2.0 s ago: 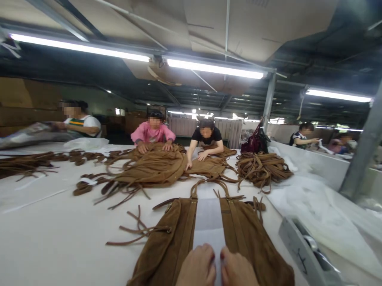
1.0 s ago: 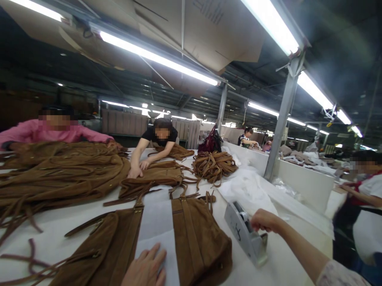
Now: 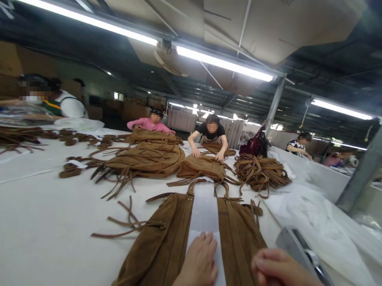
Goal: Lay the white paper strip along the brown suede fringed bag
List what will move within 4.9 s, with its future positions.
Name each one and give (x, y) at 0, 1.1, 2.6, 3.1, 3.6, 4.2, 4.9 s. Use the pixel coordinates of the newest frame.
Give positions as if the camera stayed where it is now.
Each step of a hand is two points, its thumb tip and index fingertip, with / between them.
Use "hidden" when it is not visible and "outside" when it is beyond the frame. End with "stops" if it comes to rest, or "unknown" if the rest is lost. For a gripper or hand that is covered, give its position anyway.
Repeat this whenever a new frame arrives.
white paper strip: (204, 229) (204, 225) hidden (208, 226) (206, 243) (204, 235) (203, 235)
piece of clear tape: hidden hidden (320, 254) outside (260, 279) (190, 245) (194, 239)

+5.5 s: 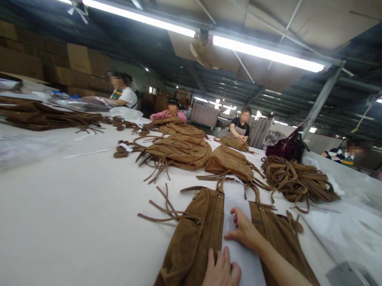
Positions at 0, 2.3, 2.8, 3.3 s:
brown suede fringed bag: (234, 241) (233, 227) (231, 240) (232, 229)
white paper strip: hidden (235, 225) (239, 236) (239, 225)
right hand: (227, 237)/(231, 216) (306, 237)/(296, 218) (250, 229)/(245, 227) (185, 237)/(195, 217)

